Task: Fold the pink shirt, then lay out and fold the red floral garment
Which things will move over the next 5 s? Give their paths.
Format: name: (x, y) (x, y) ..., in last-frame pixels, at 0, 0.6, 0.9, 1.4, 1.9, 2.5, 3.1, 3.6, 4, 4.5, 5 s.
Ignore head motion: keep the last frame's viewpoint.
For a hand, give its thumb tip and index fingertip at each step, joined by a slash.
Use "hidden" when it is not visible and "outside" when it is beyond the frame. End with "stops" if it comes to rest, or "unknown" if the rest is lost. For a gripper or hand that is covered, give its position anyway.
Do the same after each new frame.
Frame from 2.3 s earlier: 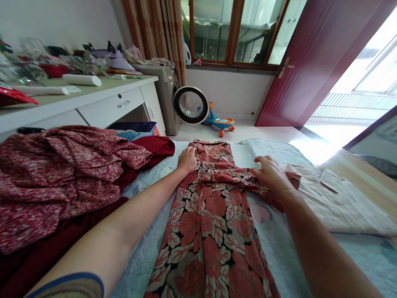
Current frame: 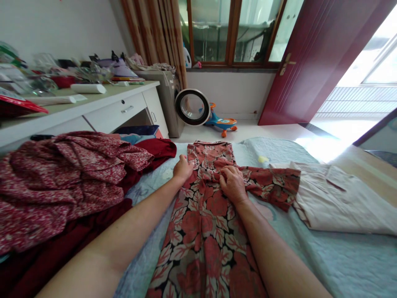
left hand: (193, 163)/(186, 158) (196, 164)/(197, 159) (202, 169)/(197, 159) (206, 189)/(201, 175) (208, 180)/(203, 177) (207, 163)/(204, 155) stops
right hand: (221, 175)/(219, 174) (220, 177)/(218, 177) (225, 176)/(223, 176) (226, 179)/(224, 176) (239, 176)/(234, 176) (289, 173)/(286, 174) (284, 186)/(283, 185) (279, 187)/(277, 189) (280, 187)/(279, 192) (296, 176)/(297, 176) (301, 174)/(300, 174)

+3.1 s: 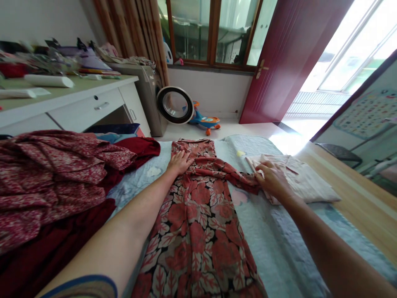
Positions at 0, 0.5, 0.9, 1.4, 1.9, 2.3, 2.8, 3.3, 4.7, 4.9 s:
right hand: (255, 174)/(254, 173) (252, 175)/(250, 177) (252, 175)/(251, 179) (261, 164)/(263, 164) (266, 163)/(266, 163) (264, 164)/(264, 163) (259, 167)/(260, 169) (265, 163)/(268, 162) (250, 180)/(247, 169) (254, 172)/(250, 171)

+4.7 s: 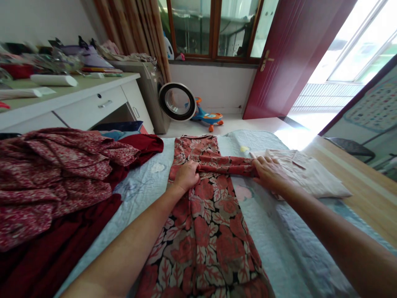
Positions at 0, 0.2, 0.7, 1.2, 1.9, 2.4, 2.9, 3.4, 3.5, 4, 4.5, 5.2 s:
red floral garment: (203, 192) (204, 191) (203, 191) (203, 191) (203, 191) (204, 191) (203, 189) (204, 191) (205, 192) (205, 196) (200, 205) (200, 221)
left hand: (196, 174)/(200, 172) (195, 172)/(199, 171) (195, 165)/(196, 168) (190, 168)/(194, 165) (196, 169)/(198, 172) (195, 154)/(197, 151) (200, 157)/(196, 150) (210, 171)/(211, 160) (210, 167)/(209, 157) (187, 228)/(185, 206) outside/(186, 258) outside
right hand: (255, 175)/(251, 164) (259, 167)/(255, 166) (257, 157)/(254, 158) (255, 160)/(252, 161) (254, 182)/(257, 185) (255, 163)/(260, 163) (266, 161)/(267, 156) (238, 174)/(236, 174) (238, 175)/(237, 174) (211, 195)/(209, 186) (200, 224)/(197, 211) (192, 293)/(185, 286)

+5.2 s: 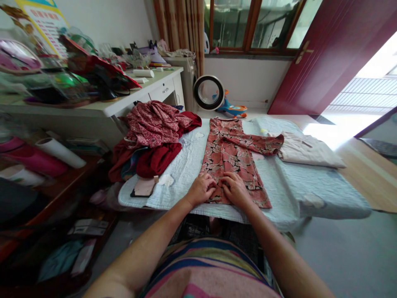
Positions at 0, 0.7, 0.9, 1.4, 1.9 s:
left hand: (214, 189)/(216, 187) (221, 199)/(224, 198) (205, 188)/(209, 184) (198, 185)/(206, 182) (206, 175)/(212, 173)

